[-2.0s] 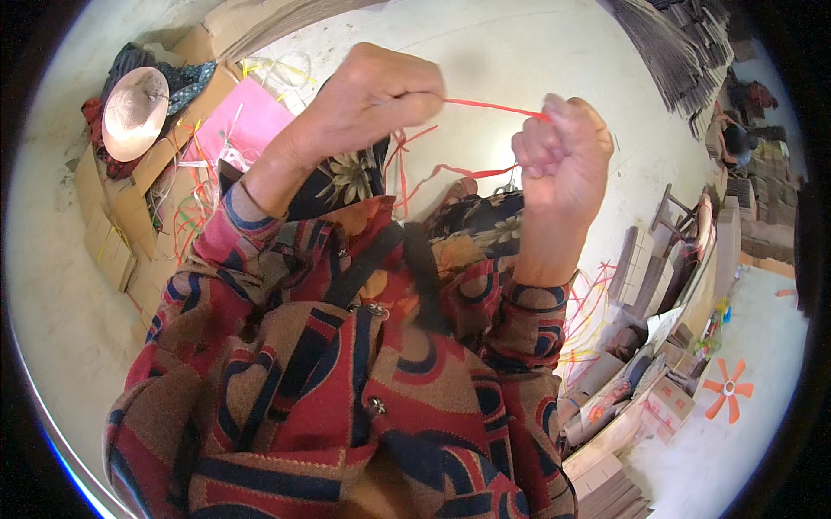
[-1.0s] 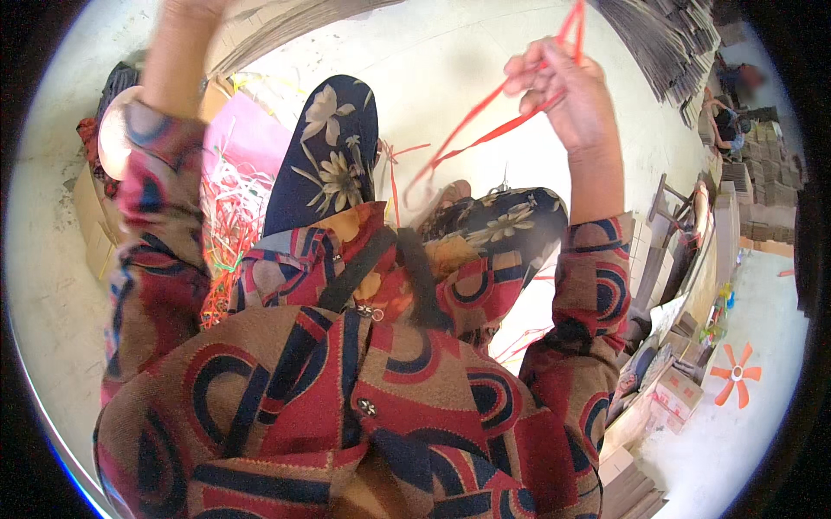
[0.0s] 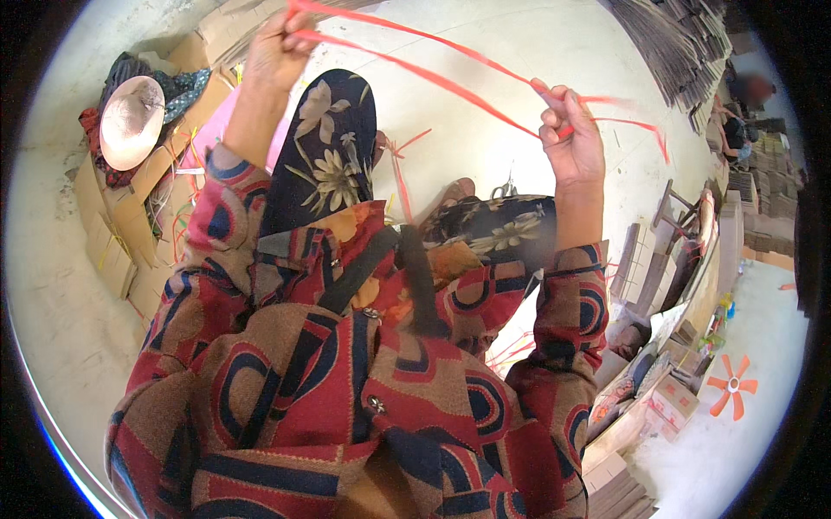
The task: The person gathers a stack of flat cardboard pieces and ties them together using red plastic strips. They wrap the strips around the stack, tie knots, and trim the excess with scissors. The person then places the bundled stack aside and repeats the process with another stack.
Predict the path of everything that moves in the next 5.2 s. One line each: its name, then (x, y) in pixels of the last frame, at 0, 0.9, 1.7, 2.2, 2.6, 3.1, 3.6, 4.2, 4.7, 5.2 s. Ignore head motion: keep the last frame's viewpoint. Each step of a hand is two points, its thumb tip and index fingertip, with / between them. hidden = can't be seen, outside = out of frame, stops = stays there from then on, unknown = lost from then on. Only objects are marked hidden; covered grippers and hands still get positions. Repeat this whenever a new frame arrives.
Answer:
long red plastic strip: (435, 58) (371, 139) (380, 88) (374, 70) (381, 70) (415, 89) (420, 104) (432, 98) (458, 94) (414, 69)
short knotted red plastic strip: (400, 175) (400, 175) (400, 175) (399, 177) (429, 134) (506, 32) (535, 57) (510, 89) (514, 60) (421, 47)
left hand: (284, 10)/(300, 4) (147, 189)/(138, 180) (362, 5)/(374, 15) (372, 29)/(377, 41) (394, 38)/(399, 40) (453, 51)/(453, 55) (479, 82)/(478, 87) (474, 54)/(473, 60) (490, 46)/(496, 53) (430, 20)/(436, 28)
right hand: (575, 94)/(561, 92) (480, 103)/(473, 106) (462, 103)/(459, 98) (403, 204)/(408, 206) (423, 140)/(420, 141) (486, 56)/(478, 54) (510, 80)/(499, 75) (538, 80)/(505, 70) (536, 77)/(506, 63) (537, 202)/(537, 204)

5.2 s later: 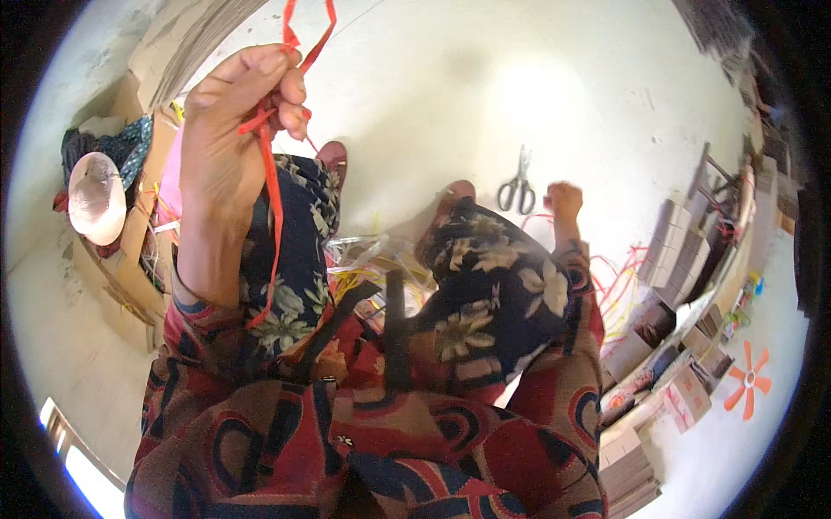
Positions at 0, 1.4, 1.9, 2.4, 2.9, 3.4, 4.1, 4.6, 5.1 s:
long red plastic strip: (270, 169) (335, 106) (368, 134) (328, 154) (302, 215) (307, 233) (294, 259) (301, 402) (326, 465)
short knotted red plastic strip: (273, 117) (291, 139) (379, 151) (307, 228) (292, 210) (341, 232) (279, 305) outside outside
black-handled scissors: (518, 186) (531, 214) (633, 199) (496, 364) (421, 264) (425, 243) (463, 340) (436, 397) (423, 404)
left hand: (268, 58)/(295, 56) (333, 82)/(337, 89) (406, 85)/(407, 93) (370, 98)/(377, 101) (367, 109)/(371, 113) (405, 163)/(407, 164) (270, 117)/(295, 115) (135, 287)/(186, 342) outside/(512, 499)
right hand: (549, 190)/(548, 191) (524, 221)/(542, 215) (626, 208)/(628, 192) (515, 375)/(505, 241) (400, 281)/(412, 235) (414, 257)/(409, 226) (465, 357)/(485, 335) (473, 422)/(476, 411) (430, 440)/(498, 362)

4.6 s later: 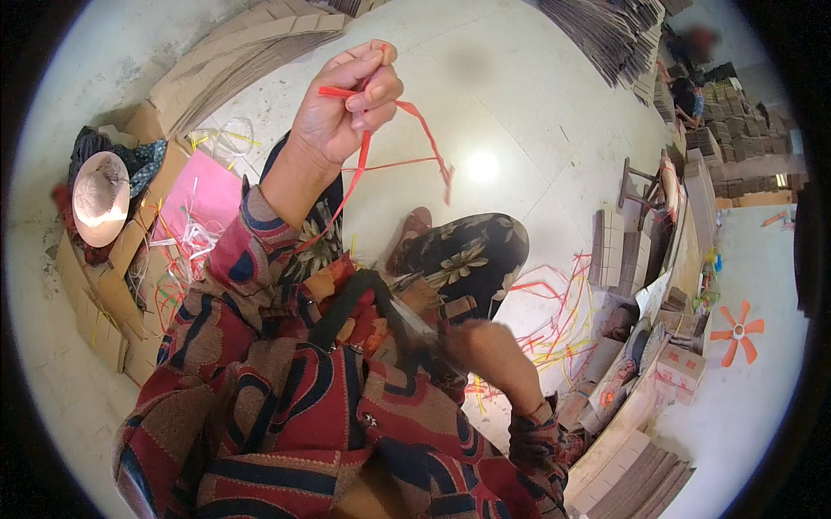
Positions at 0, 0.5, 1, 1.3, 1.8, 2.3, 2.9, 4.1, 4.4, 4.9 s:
long red plastic strip: (357, 173) (371, 214) (343, 210) (349, 210) (349, 210) (345, 210) (351, 209) (340, 222) (407, 141) (391, 138)
short knotted red plastic strip: (415, 117) (435, 138) (456, 160) (452, 160) (441, 155) (433, 150) (439, 164) (446, 155) (438, 132) (395, 168)
left hand: (373, 50)/(384, 58) (456, 85)/(462, 100) (427, 101)/(439, 100) (432, 120)/(441, 117) (426, 127)/(434, 117) (413, 111)/(416, 113) (429, 137)/(437, 141) (419, 131)/(420, 136) (415, 128)/(410, 131) (402, 107)/(408, 113)
right hand: (462, 352)/(461, 339) (432, 157)/(446, 113) (478, 142)/(465, 150) (471, 143)/(458, 147) (454, 143)/(444, 143) (441, 150)/(436, 142) (443, 135)/(442, 123) (452, 133)/(458, 143) (443, 122)/(454, 128) (427, 123)/(413, 136)

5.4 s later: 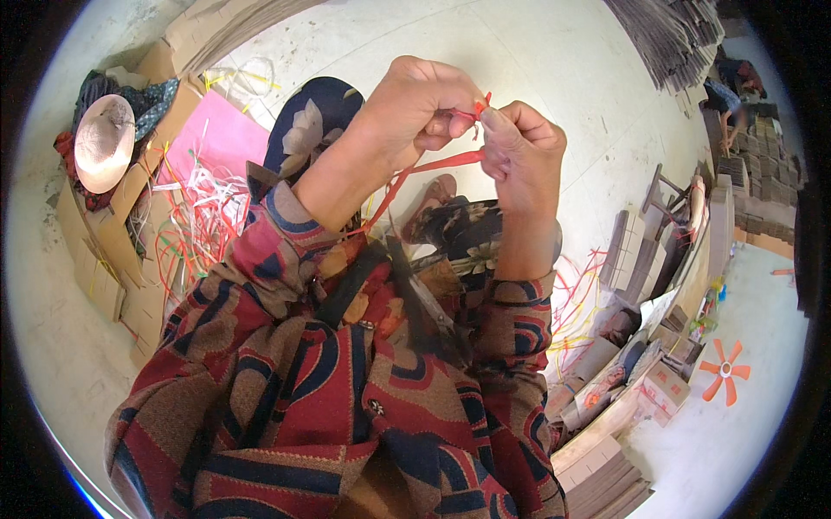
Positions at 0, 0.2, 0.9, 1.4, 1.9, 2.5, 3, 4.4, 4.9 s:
long red plastic strip: (392, 191) (394, 188) (387, 187) (357, 190) (397, 249) (244, 36) (322, 55) outside (441, 120)
short knotted red plastic strip: (461, 158) (469, 163) (474, 162) (461, 216) (446, 245) (461, 78) (453, 92) (508, 75) (519, 54)
left hand: (472, 100)/(475, 110) (468, 99)/(479, 111) (476, 128)/(485, 128) (413, 139)/(426, 142) (373, 240)/(372, 232) (240, 10)/outside (286, 35)/(282, 34) (486, 50)/(510, 35) (505, 38)/(505, 52)
right hand: (489, 111)/(492, 132) (486, 121)/(495, 135) (492, 128)/(500, 151) (483, 171)/(492, 202) (461, 258)/(480, 268) (527, 137)/(526, 139) (488, 136)/(493, 134) (520, 46)/(492, 50) (562, 97)/(557, 65)

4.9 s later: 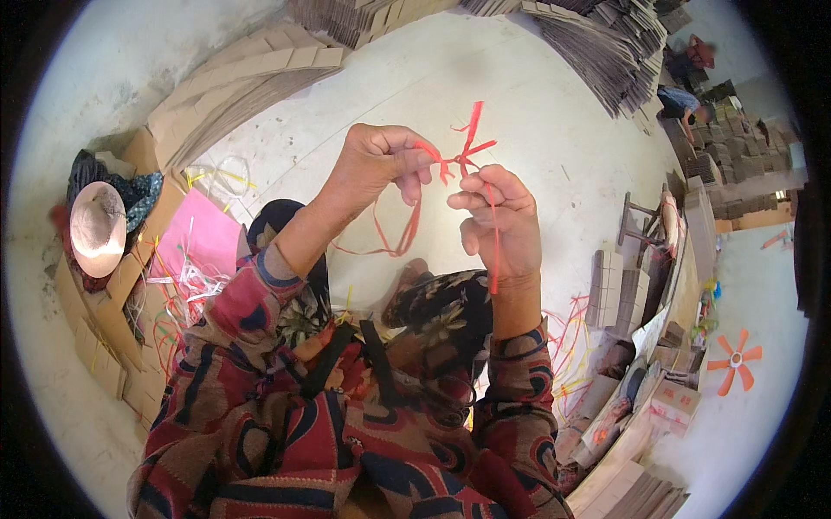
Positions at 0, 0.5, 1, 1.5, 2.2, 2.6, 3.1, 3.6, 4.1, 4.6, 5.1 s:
long red plastic strip: (383, 240) (365, 272) (393, 260) (393, 265) (392, 250) (387, 252) (399, 255) (388, 255) (389, 263) (397, 263) (382, 256)
short knotted red plastic strip: (444, 163) (456, 196) (447, 175) (450, 190) (440, 182) (440, 188) (441, 193) (433, 180) (434, 184) (444, 180) (428, 168)
left hand: (430, 151)/(435, 160) (424, 138)/(438, 135) (442, 173)/(443, 176) (443, 193)/(445, 194) (440, 181)/(441, 183) (439, 185)/(440, 187) (438, 189)/(443, 191) (428, 177)/(427, 184) (425, 181)/(431, 189) (438, 191)/(439, 192) (427, 177)/(429, 181)
right hand: (487, 197)/(479, 167) (525, 179)/(505, 179) (520, 175)/(498, 168) (528, 165)/(509, 171) (508, 192)/(489, 200) (479, 194)/(480, 178) (482, 175)/(486, 176) (474, 158)/(457, 147) (466, 167)/(458, 168) (501, 142)/(506, 149) (494, 151)/(501, 114)

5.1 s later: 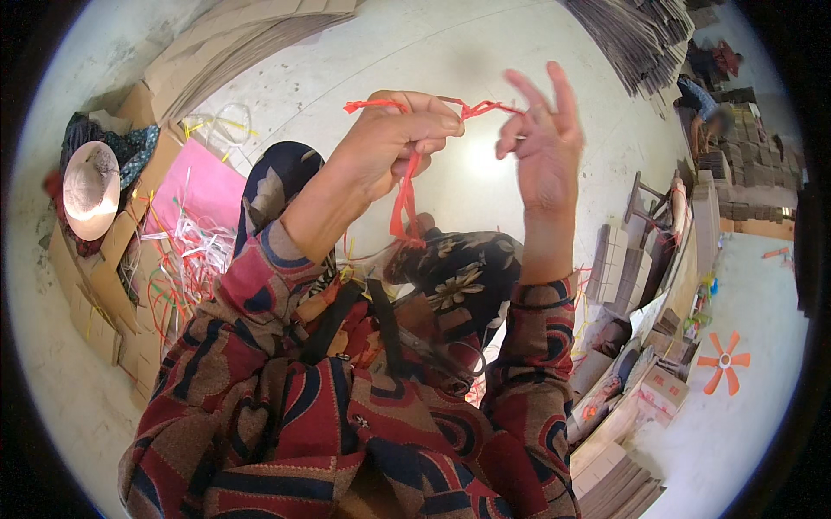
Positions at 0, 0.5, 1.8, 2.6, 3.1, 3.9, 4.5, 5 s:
long red plastic strip: (400, 208) (371, 206) (391, 182) (366, 83) (350, 63) (470, 203) (435, 162) (375, 140)
short knotted red plastic strip: (457, 114) (436, 125) (407, 89) outside (146, 41) (357, 192) (366, 251) (340, 252)
left hand: (457, 124)/(458, 129) (439, 124)/(441, 129) (391, 50)/(407, 90) unknown
right hand: (533, 105)/(539, 68) (541, 125)/(535, 117) (441, 167)/(427, 170) (532, 148)/(520, 152) (622, 167)/(616, 176) (580, 183)/(561, 178) (468, 331)/(475, 308) (452, 386)/(455, 359)

